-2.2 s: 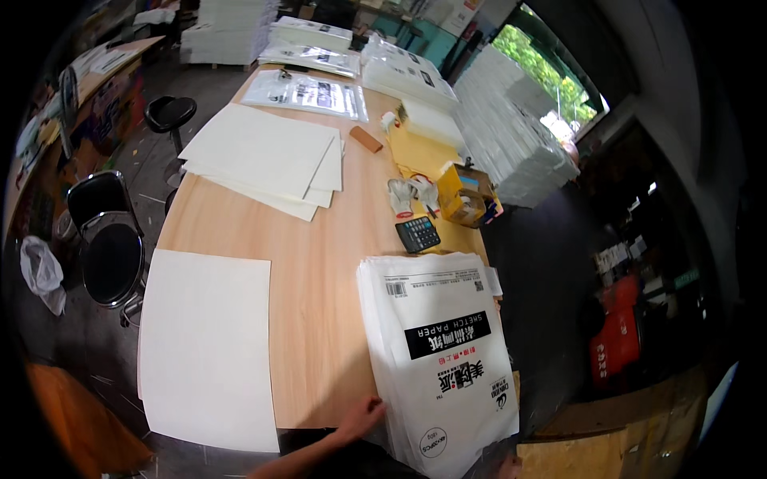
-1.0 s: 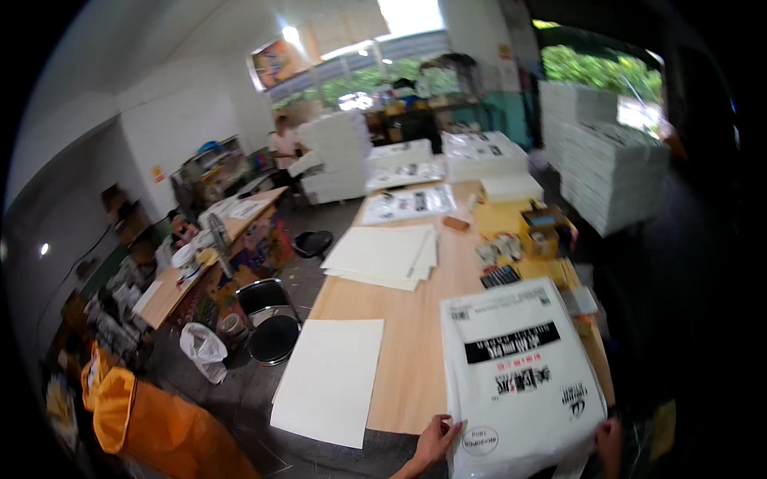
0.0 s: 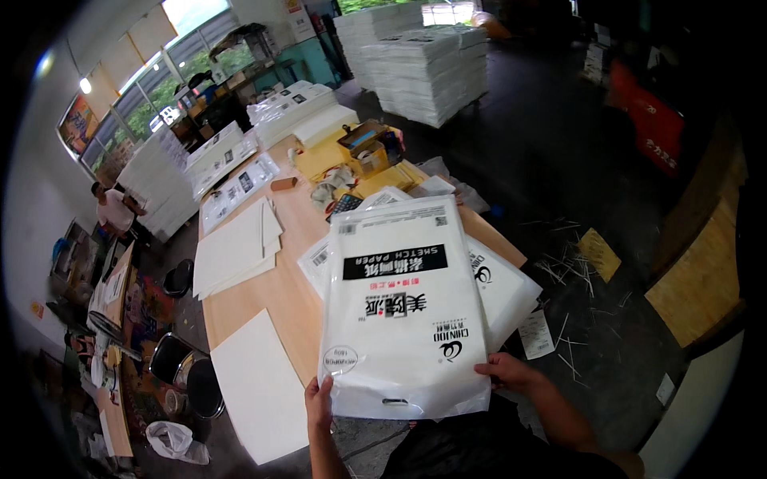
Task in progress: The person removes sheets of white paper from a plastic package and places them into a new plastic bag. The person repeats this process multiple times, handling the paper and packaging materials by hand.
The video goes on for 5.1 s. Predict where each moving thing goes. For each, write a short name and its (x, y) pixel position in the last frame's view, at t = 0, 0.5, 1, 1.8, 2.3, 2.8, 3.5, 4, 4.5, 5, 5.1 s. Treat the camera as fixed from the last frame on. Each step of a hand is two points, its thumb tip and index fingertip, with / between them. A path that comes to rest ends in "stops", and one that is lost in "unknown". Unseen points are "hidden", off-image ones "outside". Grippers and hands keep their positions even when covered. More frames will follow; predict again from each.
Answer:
stack of white paper sheets: (260, 386) (260, 386) (260, 386) (260, 386) (260, 386) (260, 386) (260, 386) (260, 386) (246, 408) (170, 433) (160, 433)
printed plastic sketch paper bag: (400, 302) (393, 305) (389, 309) (396, 303) (400, 306) (402, 310) (398, 308) (395, 324) (347, 439) stops
left hand: (329, 379)/(334, 375) (314, 379)/(323, 376) (364, 414)/(366, 409) (358, 405)/(342, 407) (330, 392)/(327, 380) (362, 382)/(360, 380) (379, 360)/(377, 352) (309, 439)/(321, 434) (265, 449)/(267, 444) outside/(192, 477) (181, 478)/(183, 473)
right hand: (477, 369)/(474, 374) (475, 373)/(470, 379) (502, 297)/(505, 304) (439, 220)/(436, 203) (463, 215)/(468, 217) (478, 221)/(480, 227) (460, 209)/(464, 212) (432, 276)/(433, 264) (303, 396)/(320, 397) (199, 435)/(199, 429) (184, 431)/(186, 428)

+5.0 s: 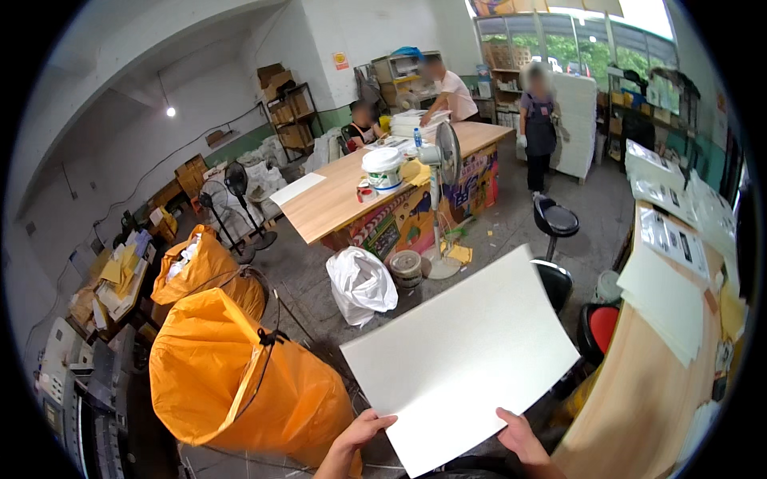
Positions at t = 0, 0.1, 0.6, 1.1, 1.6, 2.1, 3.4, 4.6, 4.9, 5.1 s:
stack of white paper sheets: (459, 359) (433, 332) (316, 221) (321, 214) hidden hidden hidden (318, 225) stops
left hand: (393, 418)/(398, 415) (375, 391)/(380, 383) (319, 260)/(317, 257) (314, 234)/(318, 234) (406, 349)/(412, 355) outside unknown
right hand: (498, 411)/(494, 398) (485, 386)/(478, 376) (426, 343)/(431, 346) (424, 387)/(425, 397) (401, 419)/(400, 423) outside unknown

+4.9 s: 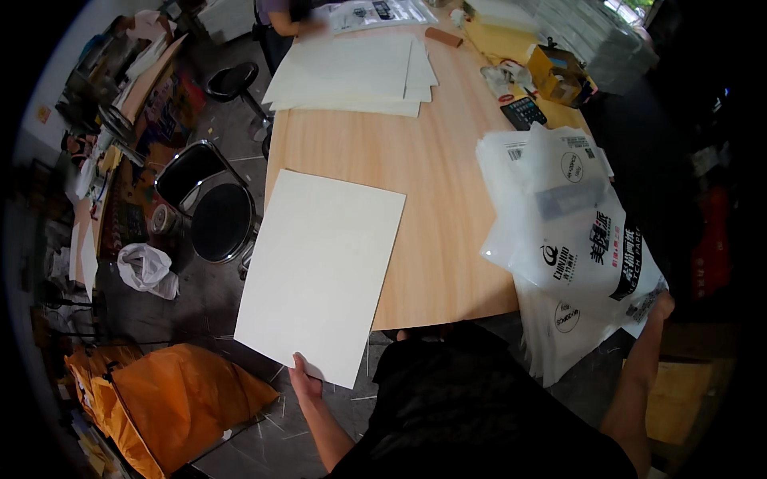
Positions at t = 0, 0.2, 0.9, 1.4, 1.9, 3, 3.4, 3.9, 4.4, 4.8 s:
printed plastic sketch paper bag: (578, 239) (566, 227) (563, 218) (571, 216) (580, 233) (594, 253) (601, 254) (651, 292) (653, 239) (654, 275)
stack of white paper sheets: (324, 273) (313, 278) (362, 275) (343, 271) (364, 218) stops
printed plastic sketch paper bag: (560, 165) (560, 165) (560, 165) (560, 165) (560, 165) (560, 165) (560, 165) (547, 222) stops
left hand: (296, 354)/(294, 347) (298, 365)/(290, 356) (334, 394)/(323, 385) (336, 361)/(336, 349) (368, 361)/(388, 368) (534, 151)/(525, 133) (518, 140)/(506, 126) (501, 268)/(481, 264) (511, 290)/(498, 288) (532, 322)/(528, 322)
right hand: (665, 289)/(663, 294) (653, 286)/(655, 291) (648, 278)/(651, 282) (649, 285)/(653, 280) (639, 301)/(642, 299) (622, 323)/(627, 319) (633, 312)/(634, 305) (692, 333)/(695, 332) (622, 261)/(619, 260) (611, 278)/(606, 283)

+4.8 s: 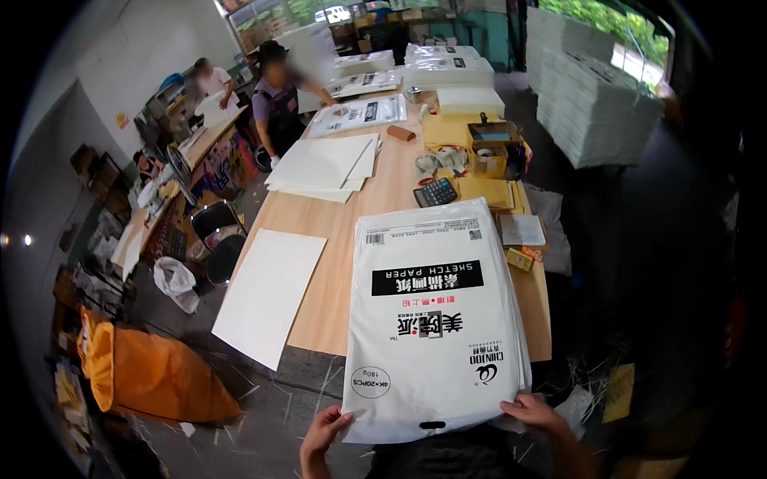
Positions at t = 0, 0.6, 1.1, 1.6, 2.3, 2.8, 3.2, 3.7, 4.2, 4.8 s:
printed plastic sketch paper bag: (573, 411) (533, 429) (496, 442) (525, 406) (524, 358) (519, 351) (565, 376) (563, 388) (552, 406) (550, 404)
printed plastic sketch paper bag: (431, 321) (418, 324) (422, 326) (405, 318) (398, 348) (402, 343) (427, 356) (424, 346) (433, 348) (433, 345)
left hand: (347, 416)/(352, 416) (368, 257)/(366, 268) (343, 262)/(347, 267) (311, 385)/(328, 379) (319, 420)/(324, 416) (290, 397)/(290, 390) (307, 391)/(307, 386) (312, 384)/(314, 375) (345, 388)/(341, 380) (352, 376)/(346, 373)
right hand: (505, 405)/(508, 410) (479, 428)/(484, 436) (466, 424)/(472, 439) (482, 391)/(483, 395) (490, 307)/(485, 314) (484, 305)/(477, 307) (533, 360)/(531, 363) (541, 339)/(540, 336) (559, 347)/(554, 348) (559, 335)/(562, 343)

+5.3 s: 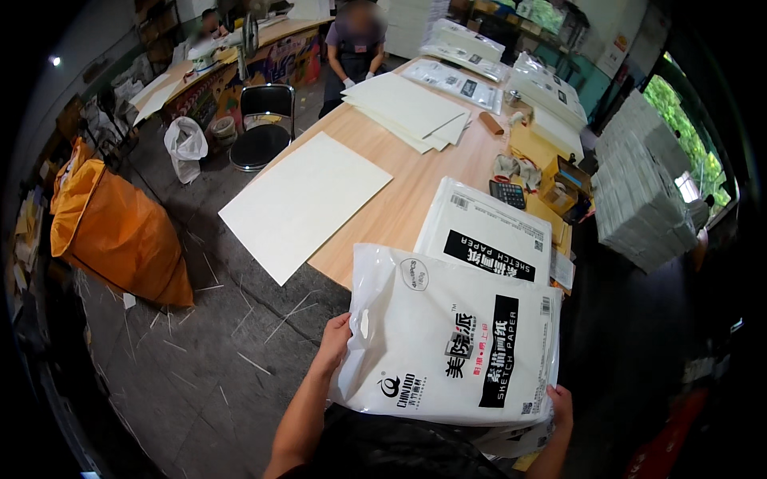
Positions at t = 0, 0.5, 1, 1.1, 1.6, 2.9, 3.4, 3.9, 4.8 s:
printed plastic sketch paper bag: (453, 340) (457, 339) (456, 341) (458, 340) (478, 362) (482, 465) (482, 459) stops
stack of white paper sheets: hidden hidden hidden hidden (424, 342) (422, 347) (426, 368) (423, 378) (421, 381)
left hand: (361, 318)/(369, 320) (387, 333)/(370, 334) (373, 318)/(384, 322) (370, 318)/(381, 321) (348, 314)/(353, 316) (301, 325)/(303, 308) (290, 331)/(289, 318) (291, 327)/(291, 331) (307, 334)/(311, 336)
right hand: (549, 388)/(543, 389) (554, 389)/(549, 388) (560, 386)/(554, 385) (561, 380)/(555, 380) (580, 392)/(575, 394) (495, 428)/(495, 417) (492, 424)/(486, 424) (491, 424)/(485, 421) (499, 426)/(495, 424)

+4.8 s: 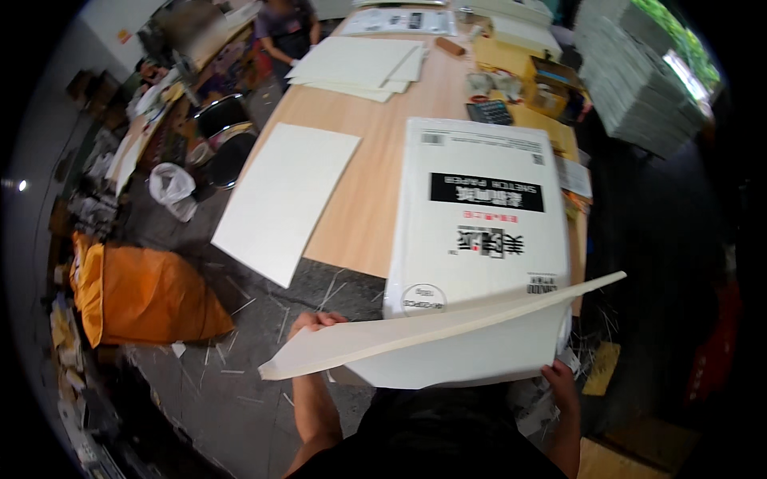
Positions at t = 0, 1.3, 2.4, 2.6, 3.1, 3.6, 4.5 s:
printed plastic sketch paper bag: (537, 405) (564, 402) (547, 405) (541, 399) (504, 408) (483, 425) (481, 434)
stack of white paper sheets: (443, 344) (476, 311) (454, 308) (430, 297) (278, 200) (284, 194) (283, 189)
left hand: (311, 332)/(316, 333) (307, 291)/(318, 283) (333, 320)/(339, 305) (327, 317)/(335, 299) (231, 266)/(236, 252) (258, 244)/(258, 236) (363, 294)/(357, 284)
right hand: (545, 368)/(540, 365) (578, 335)/(559, 359) (555, 357)/(543, 357) (569, 350)/(555, 353) (541, 379)/(524, 388) (501, 408)/(499, 411) (511, 404)/(510, 417)

